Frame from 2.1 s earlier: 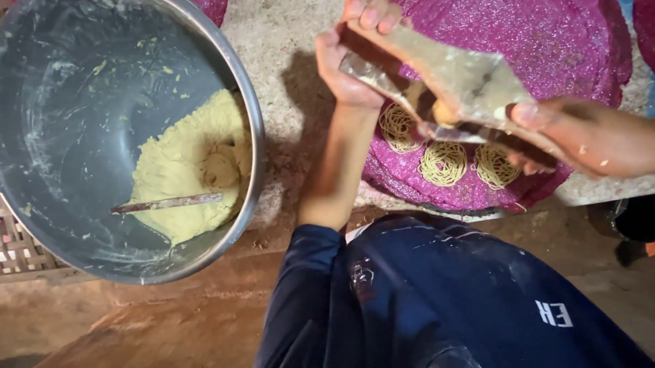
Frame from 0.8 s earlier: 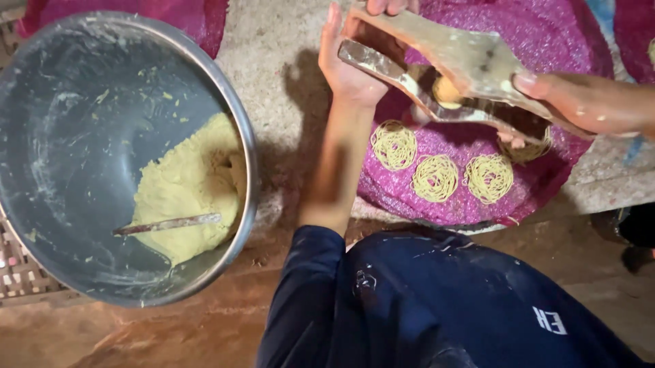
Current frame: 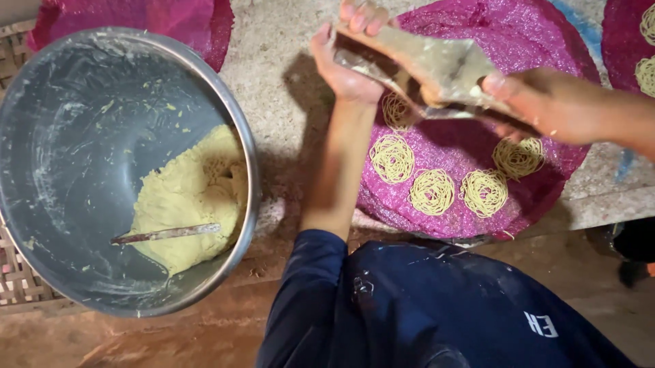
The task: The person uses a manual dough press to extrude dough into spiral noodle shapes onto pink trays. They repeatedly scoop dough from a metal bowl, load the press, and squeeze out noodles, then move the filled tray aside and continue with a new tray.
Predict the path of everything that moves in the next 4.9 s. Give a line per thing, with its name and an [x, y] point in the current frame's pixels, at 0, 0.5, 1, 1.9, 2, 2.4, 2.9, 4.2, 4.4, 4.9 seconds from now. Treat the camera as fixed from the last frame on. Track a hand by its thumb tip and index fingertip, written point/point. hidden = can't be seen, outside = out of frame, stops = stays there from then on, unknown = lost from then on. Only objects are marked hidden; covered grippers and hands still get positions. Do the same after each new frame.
wooden dough press: [438, 76] [441, 64] [448, 46] [466, 95] [472, 90] [480, 87] [487, 75] [512, 58] [512, 59] [532, 43]
round pink mesh sheet: [473, 125] [473, 125] [486, 122] [469, 114] stops
left hand: [326, 26]/[346, 23] [332, 13]/[352, 12] [398, 65]/[415, 61] [359, 23]/[386, 40] [361, 22]/[387, 40] [360, 18]/[390, 34] [370, 10]/[397, 28] outside/[441, 8] outside/[436, 16] outside
right hand: [486, 83]/[506, 128] [490, 69]/[507, 111] [498, 58]/[501, 89] [517, 103]/[523, 143] [522, 95]/[534, 132] [533, 94]/[548, 134] [548, 85]/[563, 123] [567, 66]/[563, 101] [565, 67]/[562, 87] [595, 51]/[586, 79]

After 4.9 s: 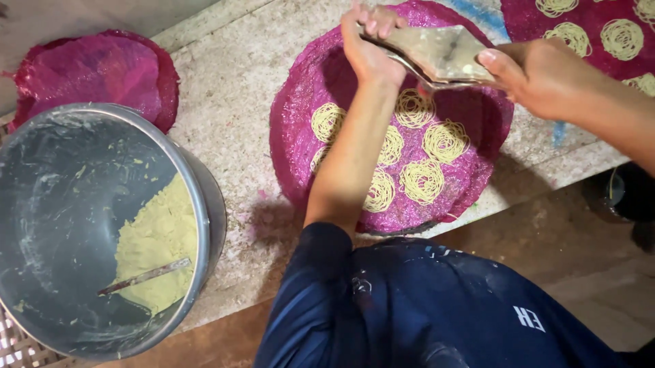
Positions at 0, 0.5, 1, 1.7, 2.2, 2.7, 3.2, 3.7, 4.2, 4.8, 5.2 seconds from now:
wooden dough press: [435, 56] [450, 50] [461, 32] [382, 115] [249, 354] [93, 308] [25, 312] [17, 316] [0, 317] [74, 271] [58, 273]
flat wooden spatula: [144, 277] [144, 277] [144, 277] [144, 277] [144, 277] [144, 277] [140, 267] [107, 266] [173, 275] [63, 313] [20, 330]
left hand: [354, 5]/[362, 26] outside/[373, 19] [396, 42]/[419, 54] [409, 148]/[408, 119] [261, 334]/[266, 298] [133, 341]/[148, 322] [55, 301]/outside [46, 302]/outside [33, 303]/outside [110, 281]/[63, 266] [93, 292]/[57, 274]
right hand: [484, 56]/[493, 79] [491, 51]/[499, 63] [512, 44]/[515, 56] [500, 147]/[493, 91] [313, 333]/[329, 294] [73, 262]/[39, 262] [173, 255]/[172, 245] [140, 247]/[148, 240] [196, 259]/[193, 252] [97, 277]/[95, 268] [83, 286]/[72, 278]

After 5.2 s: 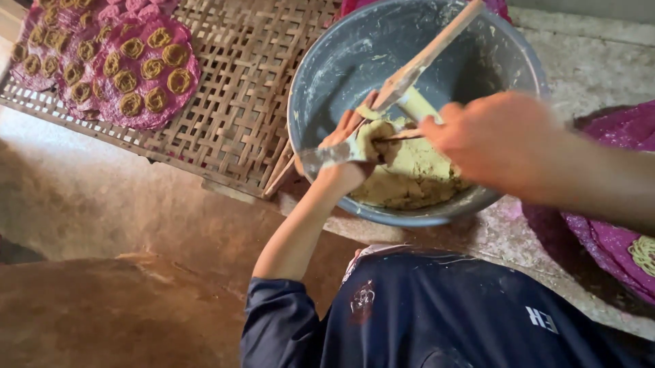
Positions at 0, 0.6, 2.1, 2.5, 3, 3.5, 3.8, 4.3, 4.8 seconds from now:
wooden dough press: [379, 118] [354, 90] [372, 126] [322, 119] [332, 106] [357, 111] [498, 178] [597, 261] outside
flat wooden spatula: [404, 134] [401, 136] [406, 136] [396, 129] [376, 110] [340, 136] stops
round pink mesh sheet: [622, 215] [622, 215] [622, 215] [622, 215] [622, 215] [622, 215] [622, 215] [622, 215] outside
left hand: [374, 150]/[381, 118] [358, 106]/[350, 82] [382, 159]/[370, 115] [347, 142]/[321, 102] [345, 127]/[322, 89] [365, 147]/[359, 126] [459, 210]/[454, 199] [591, 289]/[612, 263] outside
right hand: [462, 142]/[445, 130] [415, 160]/[409, 140] [459, 139]/[434, 124] [454, 150]/[432, 133] [408, 147]/[399, 125] [422, 144]/[415, 99] [549, 147]/[549, 71] [644, 292]/outside outside

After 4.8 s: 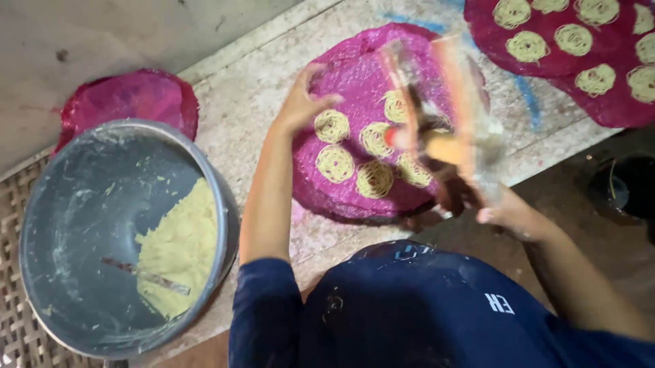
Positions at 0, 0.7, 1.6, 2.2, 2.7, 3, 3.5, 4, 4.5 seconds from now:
wooden dough press: [450, 133] [501, 108] [350, 147] [331, 127] [324, 124] [333, 130] [326, 121] [341, 111] [304, 122]
round pink mesh sheet: [387, 125] [392, 129] [339, 154] [339, 154] [339, 154] [339, 154] [344, 150] [325, 145] [325, 145]
left hand: [336, 111]/[316, 77] [324, 175]/[308, 161] [260, 119]/[267, 94] [244, 95]/[258, 91] [233, 89]/[255, 86] [242, 99]/[259, 96] [310, 133]/[321, 135] [245, 118]/[265, 99] [211, 88]/[231, 90]
right hand: [481, 214]/[459, 172] [507, 176]/[472, 140] [400, 152]/[397, 179] [369, 134]/[389, 167] [368, 134]/[387, 164] [375, 136]/[394, 166] [363, 129]/[375, 152] [374, 120]/[375, 155] [342, 122]/[362, 152]

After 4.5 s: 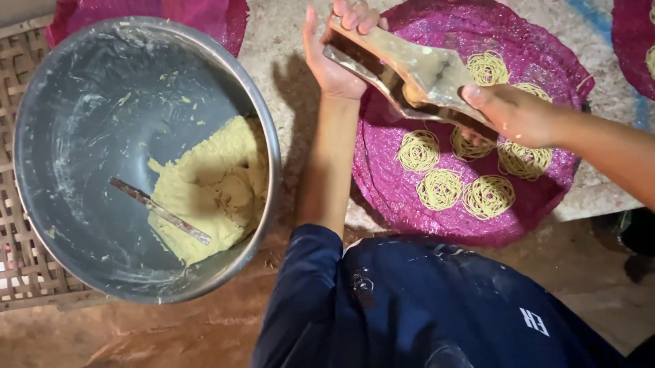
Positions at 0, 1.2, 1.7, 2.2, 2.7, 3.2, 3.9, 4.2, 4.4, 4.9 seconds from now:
wooden dough press: [422, 82] [432, 49] [465, 25] [482, 67] [463, 43] [471, 33] [473, 5] [472, 10] outside [640, 7]
round pink mesh sheet: [471, 128] [471, 128] [484, 119] [506, 134] [506, 134] [506, 134] [506, 134] [506, 134] [506, 134] [517, 130]
left hand: [310, 12]/[339, 19] outside [366, 102]/[366, 67] outside outside outside outside [388, 4]/[421, 27] [406, 32]/[407, 24] [404, 55]/[417, 33]
right hand: [466, 90]/[470, 129] [479, 59]/[484, 92] [502, 45]/[499, 79] [530, 66]/[515, 111] [497, 54]/[507, 91] [512, 44]/[516, 81] [514, 22]/[511, 18] [512, 23]/[517, 44] [526, 10]/[524, 36] [645, 58]/[580, 85]

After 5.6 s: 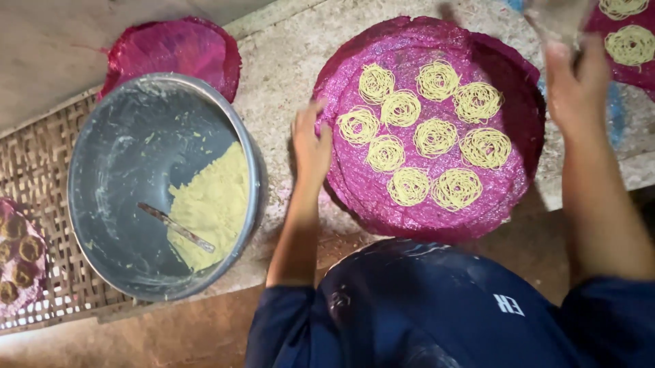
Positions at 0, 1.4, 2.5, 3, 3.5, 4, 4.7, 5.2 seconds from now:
wooden dough press: [558, 18] [499, 27] [499, 27] [466, 14] [437, 63] [385, 151] outside outside
round pink mesh sheet: [430, 131] [488, 202] outside [500, 137] [500, 137] [500, 137] hidden hidden
left hand: [324, 122]/[324, 97] [351, 173]/[355, 160] [418, 98]/[422, 84] [326, 208]/[315, 193] [341, 166]/[326, 157] [370, 155]/[355, 115] [233, 324]/[242, 303] [160, 316]/[174, 300]
right hand: [552, 52]/[562, 44] [527, 107]/[534, 105] [616, 139]/[639, 126] [466, 35]/[483, 23] unknown

